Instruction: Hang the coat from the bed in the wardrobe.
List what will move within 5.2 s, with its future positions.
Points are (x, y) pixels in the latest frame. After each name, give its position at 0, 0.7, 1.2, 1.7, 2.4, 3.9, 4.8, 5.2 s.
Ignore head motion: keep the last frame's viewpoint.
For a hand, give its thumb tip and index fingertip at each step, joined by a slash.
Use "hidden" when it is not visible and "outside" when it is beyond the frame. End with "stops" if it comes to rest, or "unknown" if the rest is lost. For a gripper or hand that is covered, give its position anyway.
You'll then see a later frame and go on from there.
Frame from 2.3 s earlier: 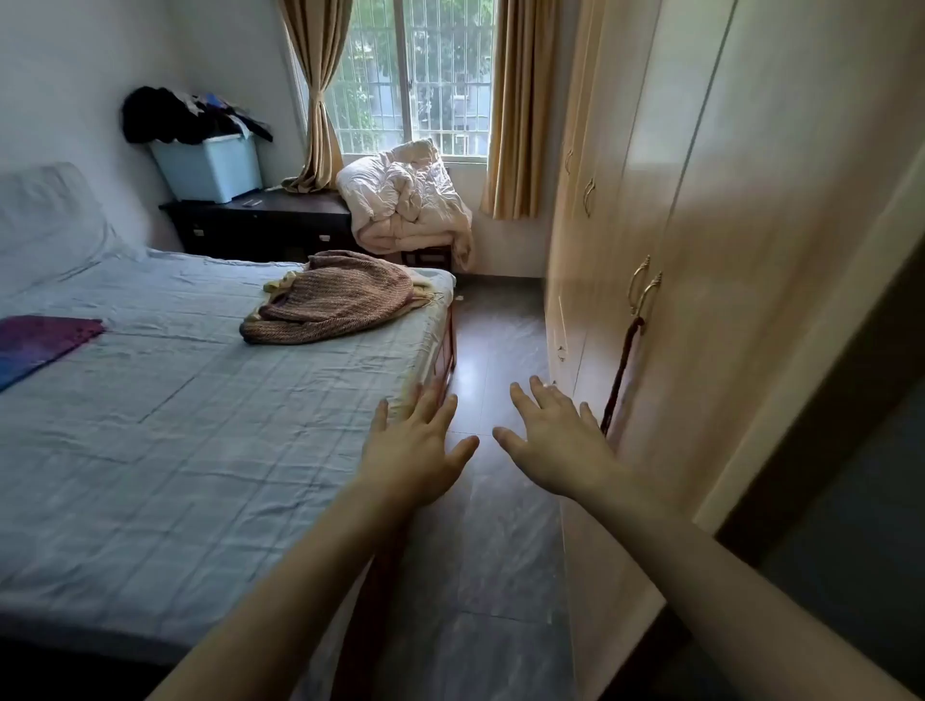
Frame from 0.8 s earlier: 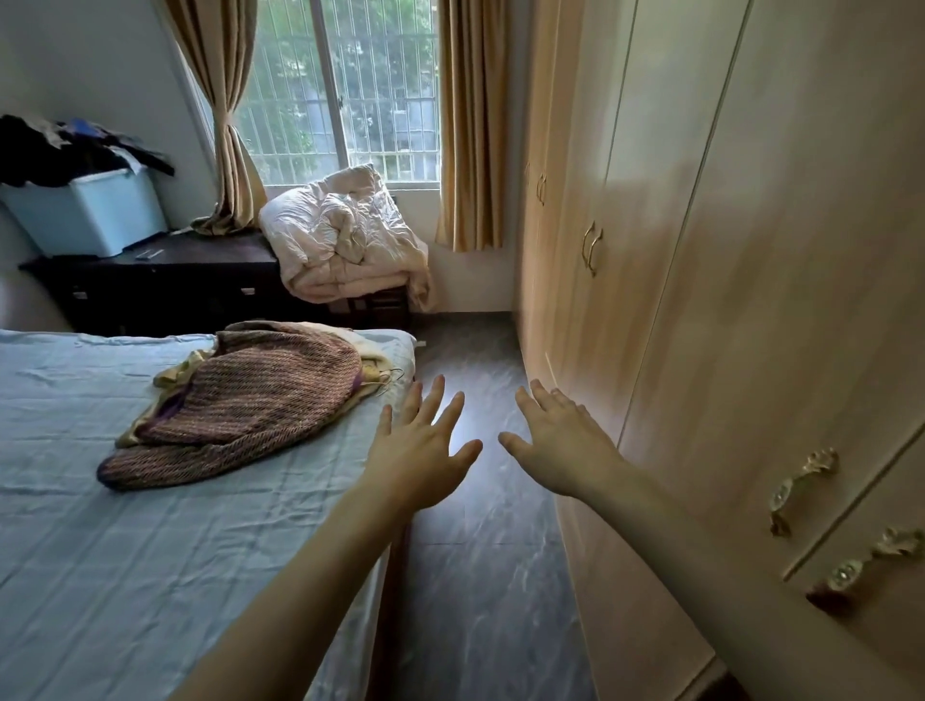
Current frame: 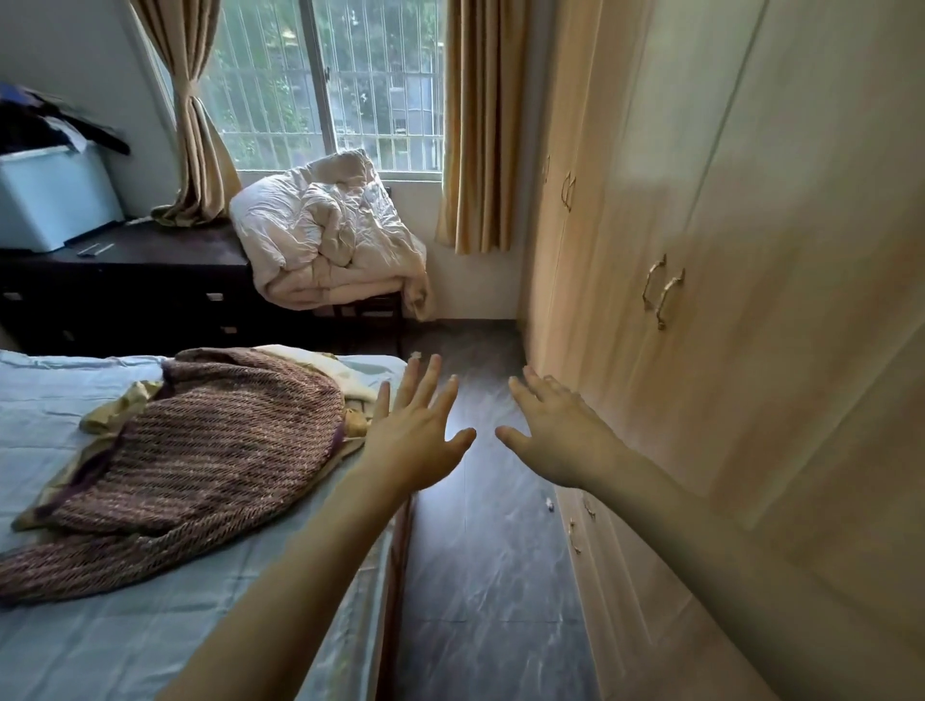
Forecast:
left hand: (473, 422)/(453, 365) (456, 327)/(450, 287) (500, 265)/(496, 234) (489, 235)/(479, 224) (455, 210)/(447, 203) (385, 185)/(370, 180) (291, 217)/(270, 217) (296, 239)/(282, 245)
right hand: (495, 422)/(511, 369) (481, 317)/(493, 286) (513, 253)/(524, 231) (497, 240)/(506, 226) (467, 210)/(474, 200) (395, 177)/(390, 172) (281, 199)/(261, 197) (272, 214)/(252, 221)

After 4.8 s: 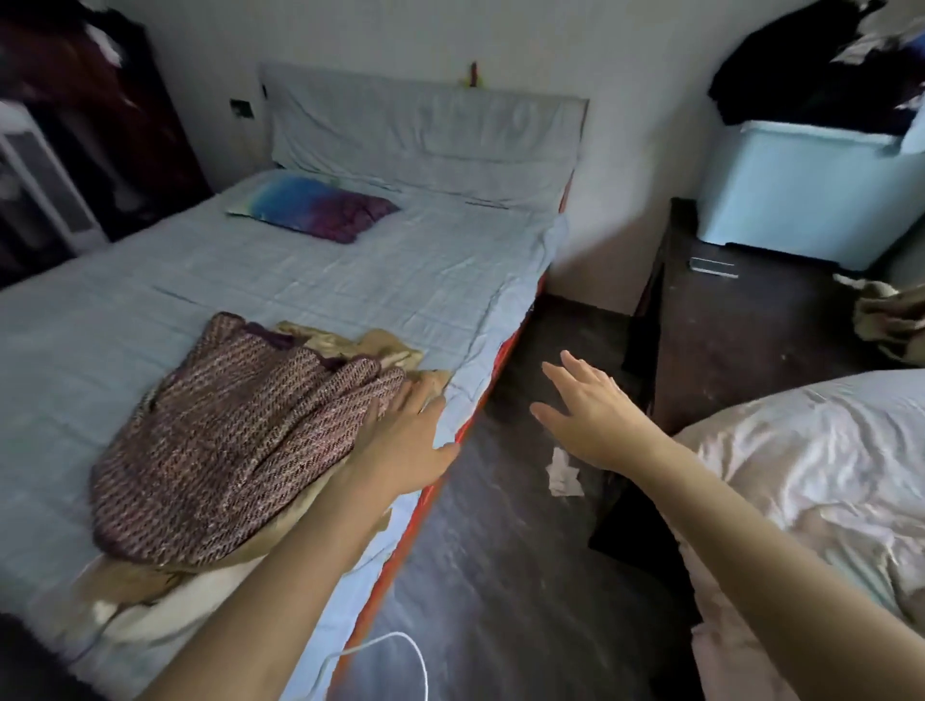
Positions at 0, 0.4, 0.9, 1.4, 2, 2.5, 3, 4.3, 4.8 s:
purple tweed coat on hanger: (238, 434) (238, 434) (238, 434) (238, 434) (238, 434) (219, 419) (215, 432) (108, 334) outside
left hand: (458, 436)/(447, 385) (355, 451)/(324, 418) (207, 474)/(166, 464) (145, 474)/(99, 475) (176, 507)/(136, 535) unknown
right hand: (531, 400)/(545, 357) (416, 382)/(413, 352) (231, 381)/(209, 343) (153, 417)/(129, 393) (167, 460)/(126, 450) (247, 513)/(229, 506) (244, 530)/(216, 516) (41, 282)/(1, 255) outside

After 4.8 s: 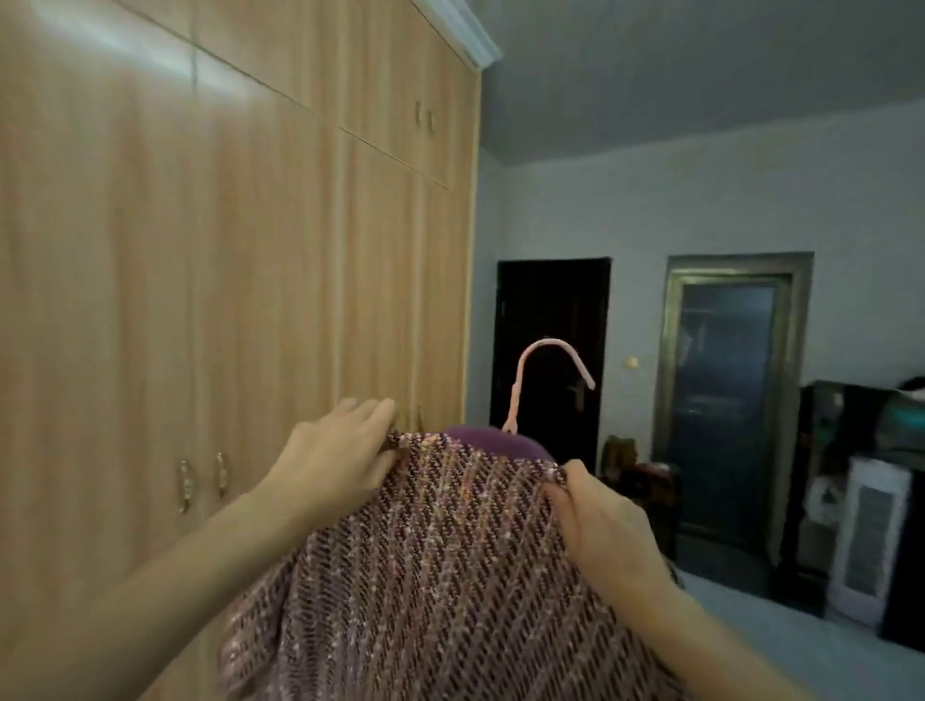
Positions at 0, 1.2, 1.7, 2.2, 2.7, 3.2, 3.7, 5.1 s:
purple tweed coat on hanger: (448, 585) hidden hidden hidden hidden hidden hidden outside

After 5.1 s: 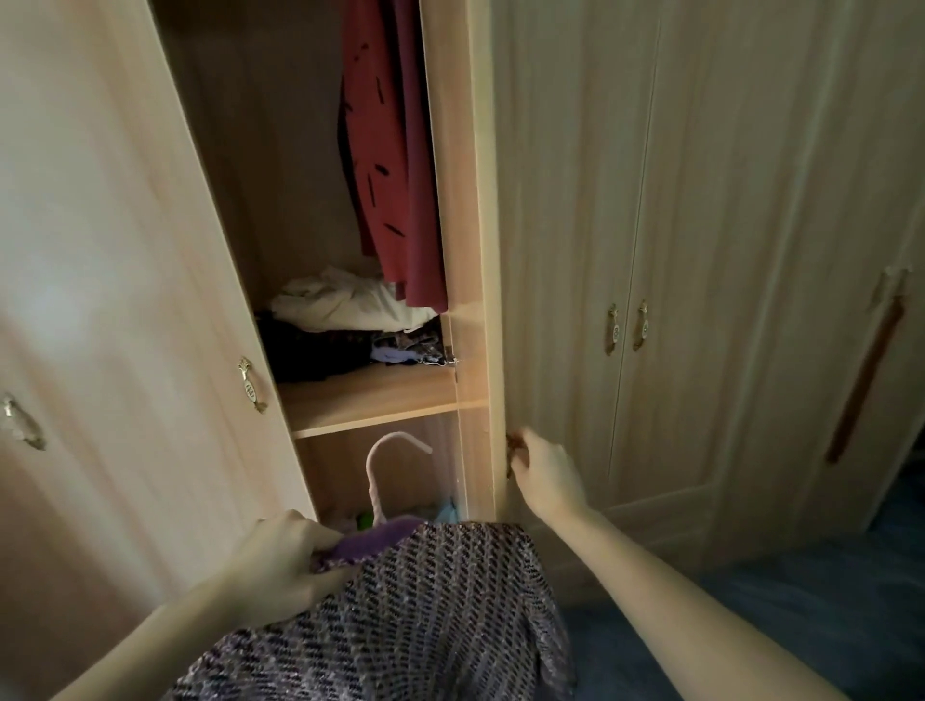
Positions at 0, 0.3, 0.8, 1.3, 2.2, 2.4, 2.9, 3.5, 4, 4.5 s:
purple tweed coat on hanger: (405, 622) (353, 639) (243, 647) (210, 588) (287, 437) (294, 431) (242, 459) (58, 616) outside outside
wooden wardrobe door, right-hinged: (474, 289) (494, 299) (518, 288) stops
wooden wardrobe door, left-hinged: (130, 304) (130, 304) (130, 304) (130, 304) (116, 279) (126, 281) (110, 286) outside outside outside
left hand: (361, 573)/(329, 588) (329, 560)/(324, 570) (250, 518)/(227, 546) (246, 522)/(253, 492) (249, 416)/(251, 374) (241, 423)/(249, 380) (216, 450)/(232, 401) outside outside outside
right hand: (516, 456)/(510, 448) (461, 480)/(461, 468) (239, 474)/(256, 506) (237, 458)/(250, 457) (312, 377)/(315, 368) (315, 378)/(316, 371) (242, 388)/(247, 385) (73, 495)/(69, 499) outside outside

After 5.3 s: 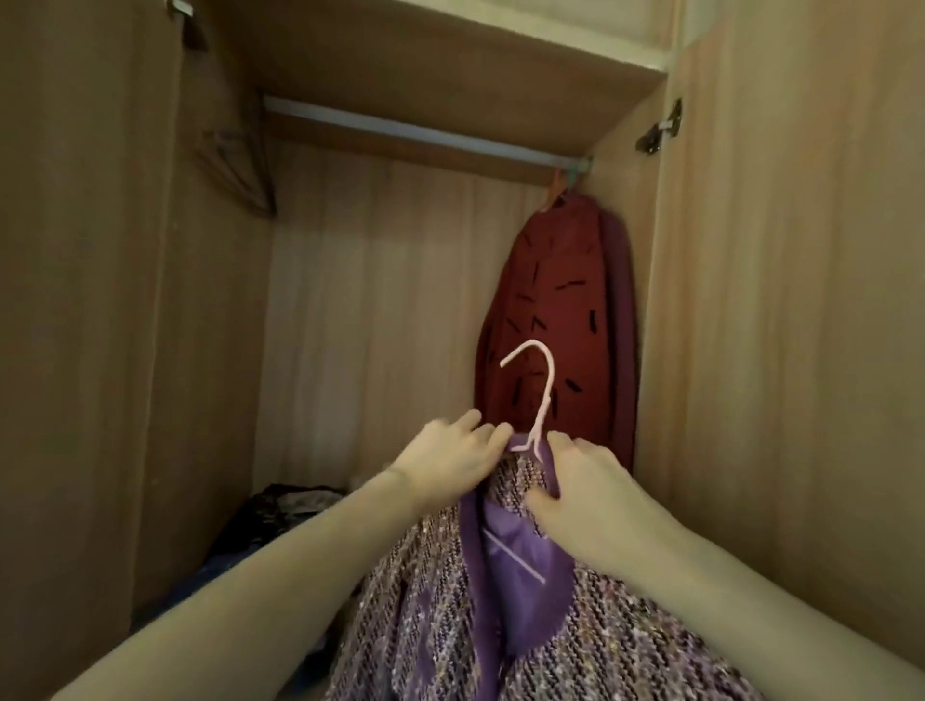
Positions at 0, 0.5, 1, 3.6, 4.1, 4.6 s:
purple tweed coat on hanger: (499, 614) (524, 440) (487, 353) (535, 369) stops
left hand: (476, 452)/(485, 443) (508, 337)/(510, 323) (489, 256)/(478, 248) (476, 459)/(486, 433) (452, 585)/(455, 546) (496, 665)/(488, 617)
right hand: (529, 482)/(539, 465) (559, 348)/(559, 335) (535, 274)/(532, 264) unknown

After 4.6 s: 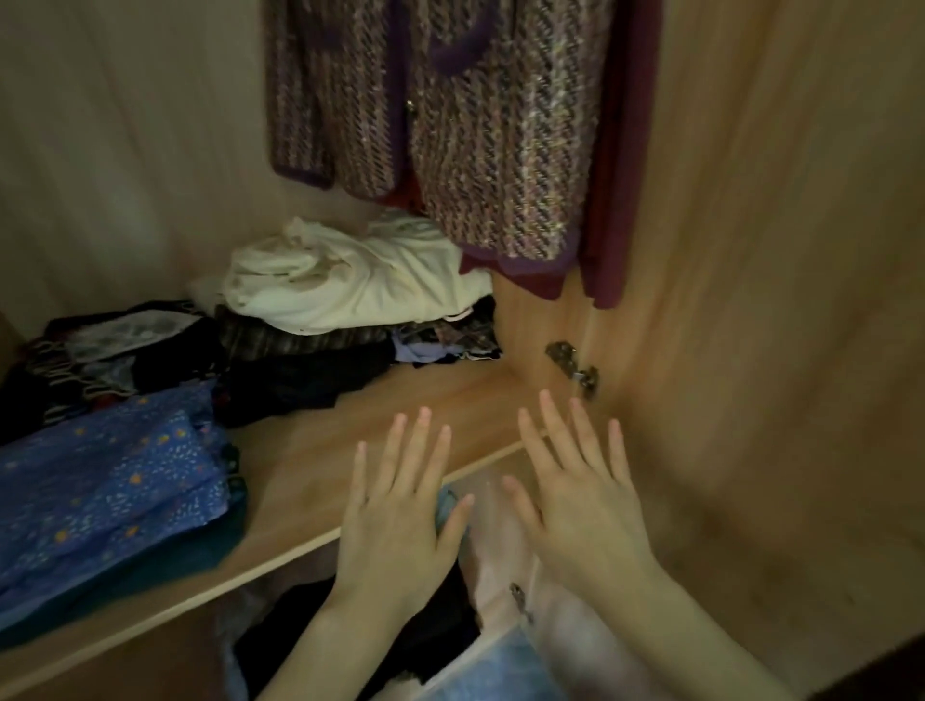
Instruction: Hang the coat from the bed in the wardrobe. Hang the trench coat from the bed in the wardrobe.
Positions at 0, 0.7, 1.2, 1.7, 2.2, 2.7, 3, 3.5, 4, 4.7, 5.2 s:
left hand: (469, 493)/(442, 433) outside/(715, 615) outside unknown
right hand: (510, 476)/(529, 417) outside outside unknown

